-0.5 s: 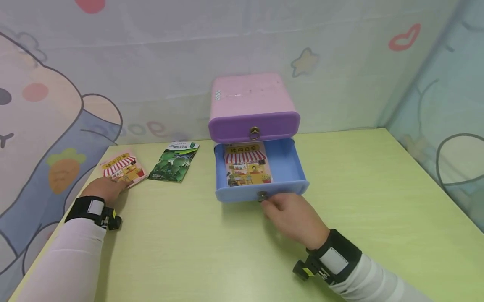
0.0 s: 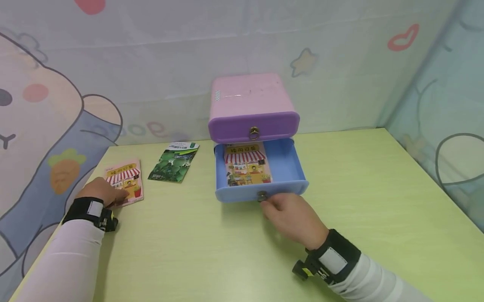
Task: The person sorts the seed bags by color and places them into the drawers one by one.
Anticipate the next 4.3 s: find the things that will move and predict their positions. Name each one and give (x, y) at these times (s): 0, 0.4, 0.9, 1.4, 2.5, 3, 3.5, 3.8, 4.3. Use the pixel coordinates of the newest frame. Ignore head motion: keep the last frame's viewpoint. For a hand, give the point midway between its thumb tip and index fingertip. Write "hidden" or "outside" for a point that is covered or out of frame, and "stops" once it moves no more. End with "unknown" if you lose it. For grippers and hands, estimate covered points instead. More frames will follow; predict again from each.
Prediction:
pink seed bag: (124, 182) (123, 185) (119, 183) (136, 162) (181, 172) (199, 177) (211, 179) (218, 180) hidden
left hand: (138, 195) (136, 194) (121, 180) (135, 160) (181, 161) (196, 163) (209, 164) (214, 164) unknown

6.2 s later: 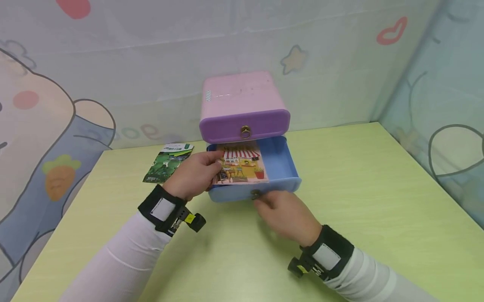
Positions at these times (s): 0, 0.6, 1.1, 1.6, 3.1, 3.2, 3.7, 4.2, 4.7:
pink seed bag: (240, 165) (240, 164) (231, 155) (231, 155) (231, 155) (231, 155) (231, 155) hidden hidden
blue plastic drawer: (261, 182) (256, 182) (256, 182) (255, 181) (253, 167) (252, 165) (250, 157) (249, 152) (248, 149)
left hand: (232, 156) (231, 155) (231, 155) (223, 159) (211, 153) (211, 153) (211, 155) stops
right hand: (264, 203) (265, 204) (261, 203) (259, 192) (259, 180) (259, 178) (257, 169) (255, 163) (254, 159)

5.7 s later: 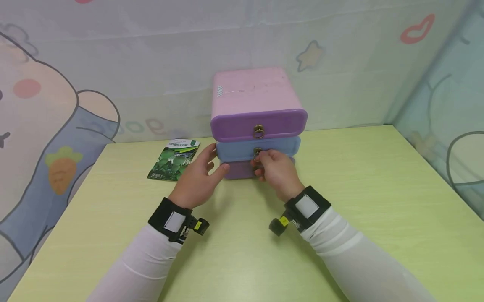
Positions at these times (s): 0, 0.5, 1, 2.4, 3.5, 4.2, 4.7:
blue plastic drawer: (258, 147) (258, 147) (257, 147) (243, 153) stops
purple plastic drawer: (259, 126) (259, 126) (259, 126) (259, 126) (259, 127) (260, 132) (262, 136)
right hand: (264, 156) (262, 156) (262, 155) (264, 140) (263, 140) (264, 147) (266, 152)

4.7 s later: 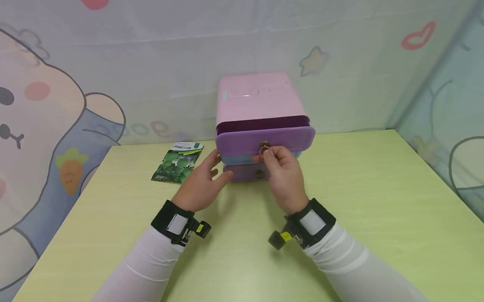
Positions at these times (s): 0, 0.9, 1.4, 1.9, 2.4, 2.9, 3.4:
purple plastic drawer: (265, 139) (268, 146) (269, 148) (269, 153) (270, 155) (272, 156) hidden
right hand: (269, 155) (273, 163) (274, 168) (274, 174) (276, 177) (278, 178) unknown

